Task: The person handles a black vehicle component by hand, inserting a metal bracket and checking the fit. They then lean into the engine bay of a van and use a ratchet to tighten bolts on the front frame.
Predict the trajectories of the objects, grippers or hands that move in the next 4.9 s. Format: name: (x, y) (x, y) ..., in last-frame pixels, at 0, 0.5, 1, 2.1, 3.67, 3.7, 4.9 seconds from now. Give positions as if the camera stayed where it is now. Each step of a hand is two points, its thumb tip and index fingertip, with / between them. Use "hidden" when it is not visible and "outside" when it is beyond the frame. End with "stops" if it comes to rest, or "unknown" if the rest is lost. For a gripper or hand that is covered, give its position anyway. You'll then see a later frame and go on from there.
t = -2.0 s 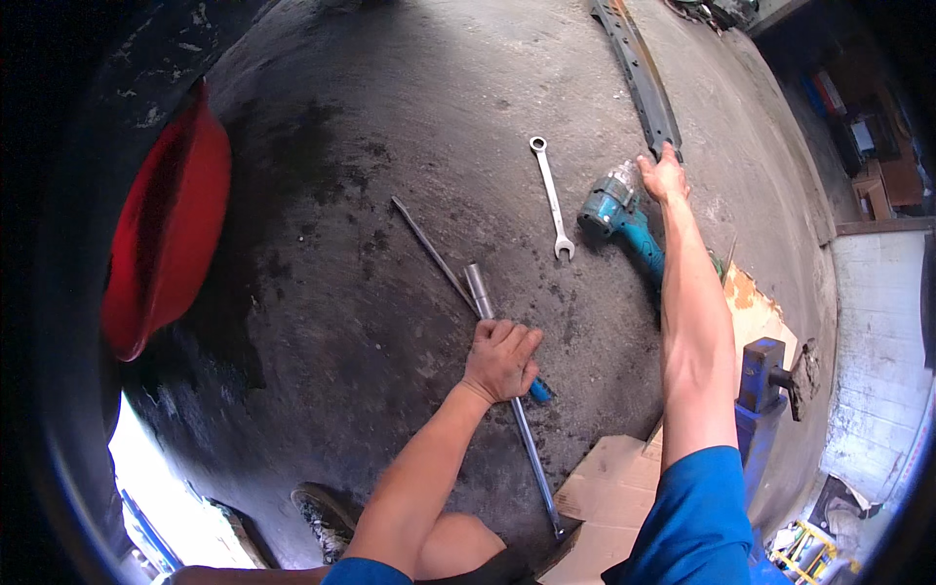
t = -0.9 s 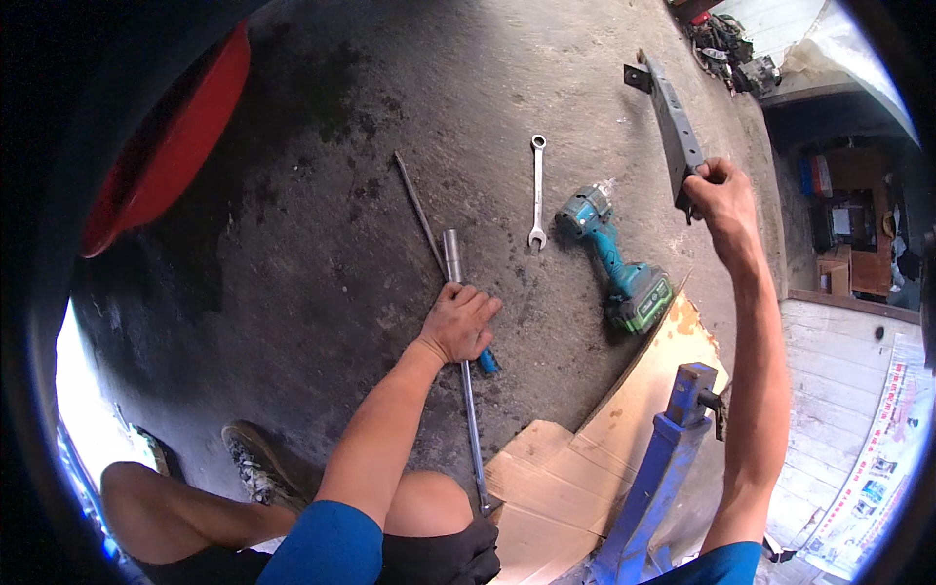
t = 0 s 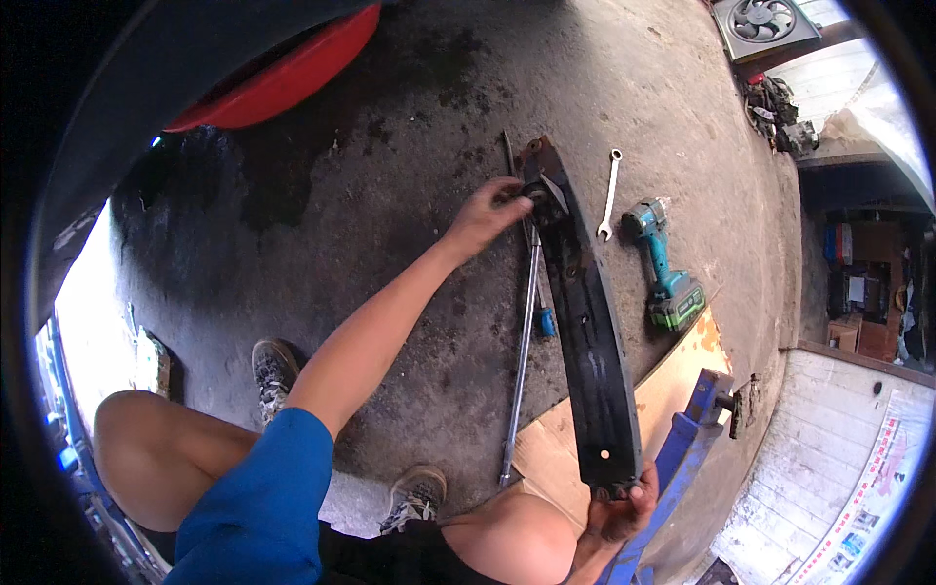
long black metal crossmember with bracket: (588, 322) (537, 321) (487, 297) (518, 400) (542, 414) (541, 412) hidden
left hand: (522, 202)/(515, 182) (519, 253)/(508, 227) (438, 384)/(430, 379) (384, 324)/(361, 305) (388, 318)/(373, 290) (389, 317)/(374, 289) outside
right hand: (642, 489)/(633, 468) (582, 480)/(583, 462) (551, 482)/(549, 466) (768, 514)/(788, 471) (744, 534)/(743, 469) (743, 531)/(739, 467) unknown

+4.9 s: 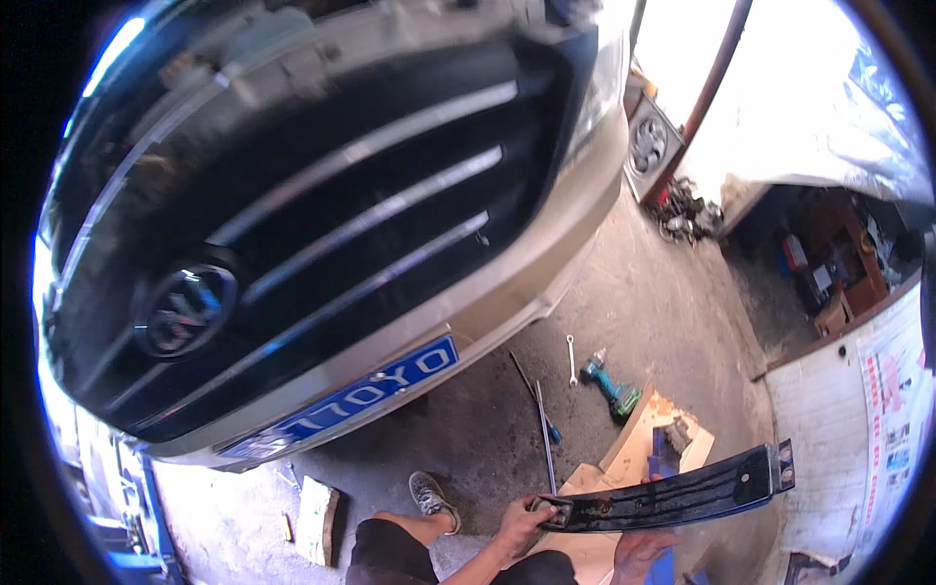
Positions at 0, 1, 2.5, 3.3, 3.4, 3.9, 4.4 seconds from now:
long black metal crossmember with bracket: (658, 500) hidden (710, 441) (733, 387) (736, 378) (750, 327) hidden
left hand: (556, 511)/(555, 501) outside/(521, 536) (435, 257)/(435, 266) (453, 287)/(450, 287) (451, 293)/(444, 295) (384, 186)/(388, 201) unknown

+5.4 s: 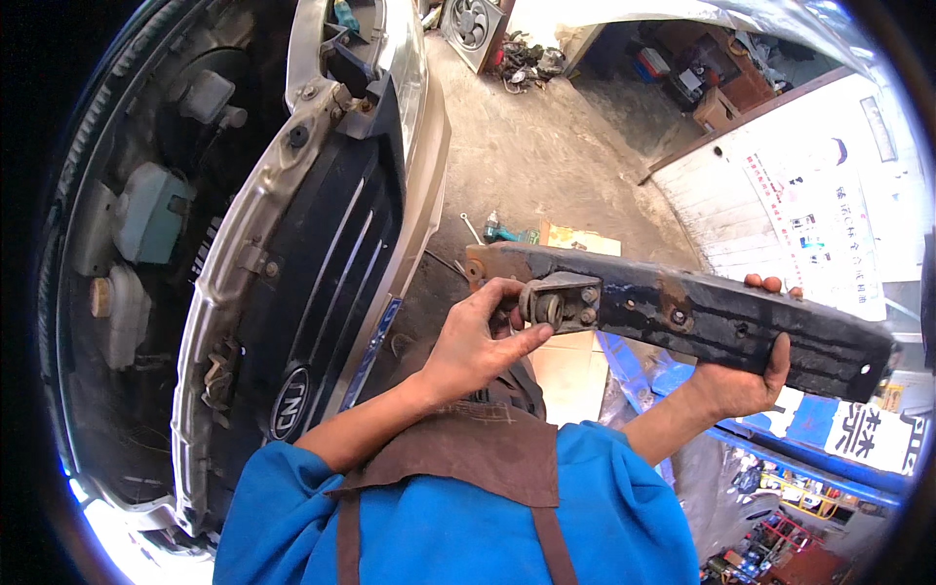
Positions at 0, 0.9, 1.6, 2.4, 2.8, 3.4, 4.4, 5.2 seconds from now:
long black metal crossmember with bracket: (695, 317) (696, 351) (708, 303) (621, 388) (625, 408) (632, 382) (619, 365) (606, 364)
round rubber bushing: (528, 304) (520, 310) (517, 293) hidden hidden (599, 365) (583, 357) (571, 381)
long steel bolt: hidden hidden hidden hidden hidden hidden (579, 340) (564, 351)
left hand: (548, 335)/(526, 299) (550, 323)/(529, 306) (540, 304)/(528, 295) (582, 363)/(568, 340) (590, 356)/(587, 326) (579, 392)/(601, 358) (567, 317)/(578, 288) (565, 336)/(571, 323)
right hand: (786, 342)/(793, 288) (758, 382)/(784, 326) (746, 315)/(754, 264) (600, 369)/(592, 341) (597, 372)/(572, 346) (645, 365)/(606, 341) (628, 356)/(602, 338) (622, 371)/(585, 352)

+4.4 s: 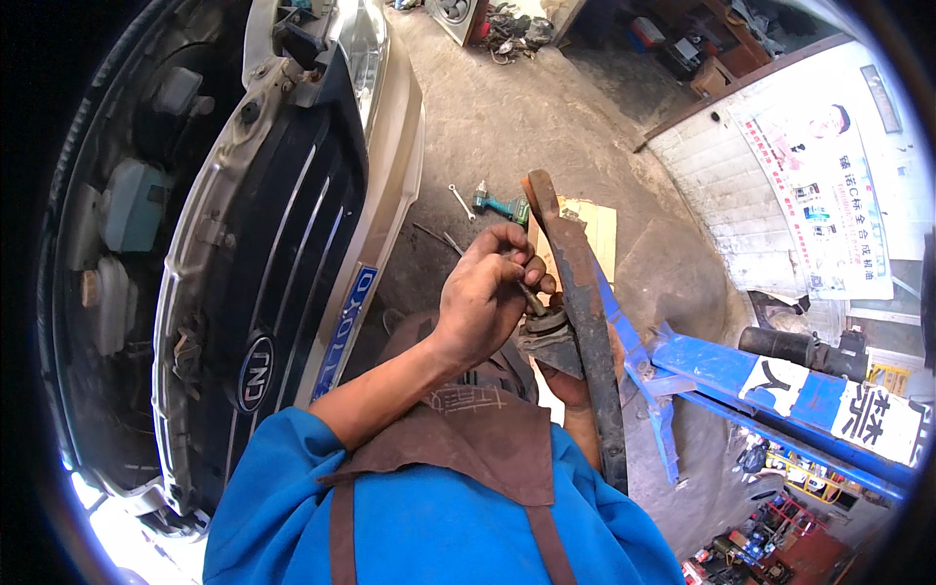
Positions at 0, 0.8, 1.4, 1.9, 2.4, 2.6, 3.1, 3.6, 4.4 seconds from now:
long black metal crossmember with bracket: (588, 329) (576, 329) (608, 380) (608, 379) (621, 336) (643, 336) (627, 372) (611, 397) (613, 388)
round rubber bushing: (546, 320) (537, 348) (570, 380) (576, 358) (569, 301) (575, 278) (593, 270) hidden hidden
long steel bolt: (529, 297) (518, 312) (548, 343) (572, 332) (567, 277) (575, 257) (588, 254) (560, 273) hidden
left hand: (514, 272)/(526, 239) (518, 295)/(525, 280) (558, 325)/(563, 324) (582, 313)/(584, 319) (573, 247)/(574, 263) (577, 227)/(580, 242) (598, 227)/(596, 243) (575, 252)/(571, 269) (545, 245)/(552, 260)
right hand: (598, 319)/(565, 298) (594, 338)/(552, 316) (613, 380)/(582, 354) (610, 369)/(585, 345) (594, 307)/(566, 285) (610, 291)/(590, 270) (601, 305)/(567, 288) (589, 328)/(559, 313) (577, 321)/(545, 313)

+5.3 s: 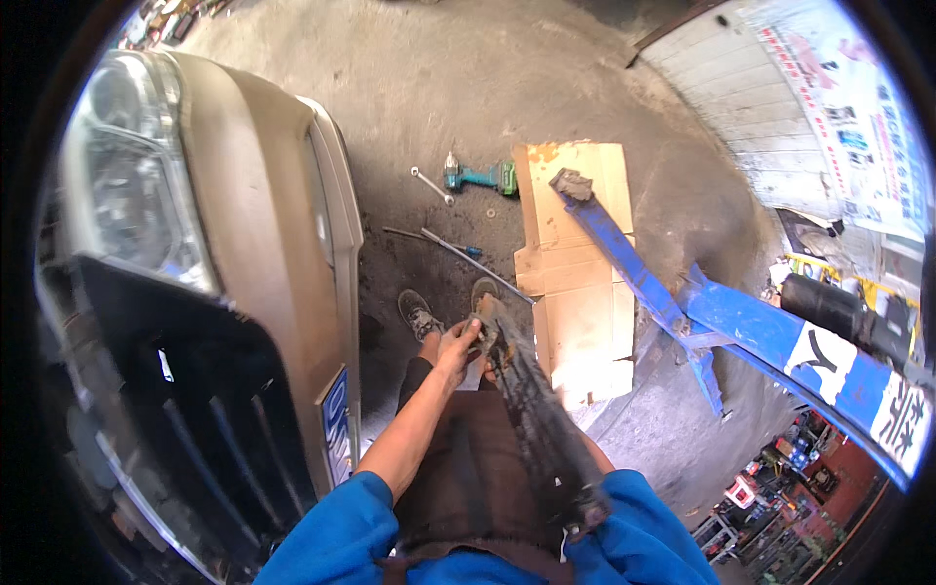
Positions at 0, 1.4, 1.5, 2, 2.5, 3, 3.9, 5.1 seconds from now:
long black metal crossmember with bracket: (534, 409) (469, 319) (468, 319) (467, 323) (483, 341) (529, 445) outside outside
round rubber bushing: hidden (455, 300) (456, 302) (452, 304) (464, 273) (523, 202) hidden hidden
large flat metal washer: (490, 212) hidden hidden (481, 228) (553, 212) (700, 474) hidden hidden
left hand: (477, 320)/(478, 321) (456, 297)/(459, 303) (458, 299)/(459, 305) (455, 303)/(454, 307) (476, 276)/(466, 271) (572, 245)/(536, 156) unknown
right hand: (506, 341)/(491, 345) (498, 218)/(500, 213) (495, 231)/(500, 225) (485, 232)/(489, 227) (539, 252)/(537, 237) (650, 340)/(627, 288) unknown

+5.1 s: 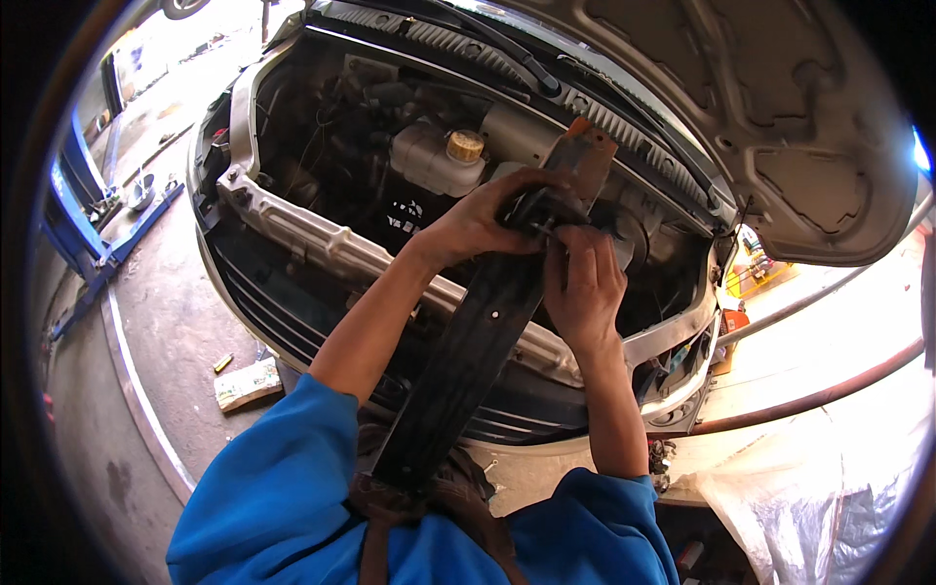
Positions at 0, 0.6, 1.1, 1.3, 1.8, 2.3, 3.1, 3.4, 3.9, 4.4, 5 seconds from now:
long black metal crossmember with bracket: (486, 325) (428, 309) (314, 288) (290, 280) (283, 279) (279, 306) (222, 381) (212, 430) (218, 541) (180, 563) (143, 568)
round rubber bushing: (538, 205) hidden hidden hidden hidden (245, 203) (164, 260) (136, 306) (109, 430) (87, 471) hidden
long steel bolt: (543, 230) hidden hidden hidden hidden (252, 229) (175, 286) (154, 334) (136, 458) (111, 496) hidden
large flat metal washer: hidden hidden hidden hidden hidden hidden (171, 276) (148, 323) (126, 448) (103, 487) hidden
small metal nut: hidden hidden hidden hidden hidden hidden (186, 294) (159, 349) (145, 474) (121, 514) (107, 515)
left hand: (540, 249)/(563, 181) (449, 216)/(462, 173) (286, 216)/(279, 178) (263, 227)/(258, 188) (254, 230)/(246, 192) (248, 228)/(240, 190) (170, 288)/(157, 251) (148, 337)/(128, 298) (130, 463)/(101, 423) unknown
right hand: (559, 244)/(564, 230) (545, 220)/(559, 206) (616, 99)/(623, 105) (609, 81)/(629, 88) (612, 81)/(637, 91) (632, 88)/(639, 100) (189, 303)/(192, 287) (164, 359)/(166, 350) (145, 478)/(149, 464) (131, 518)/(124, 513) (112, 521)/(107, 508)

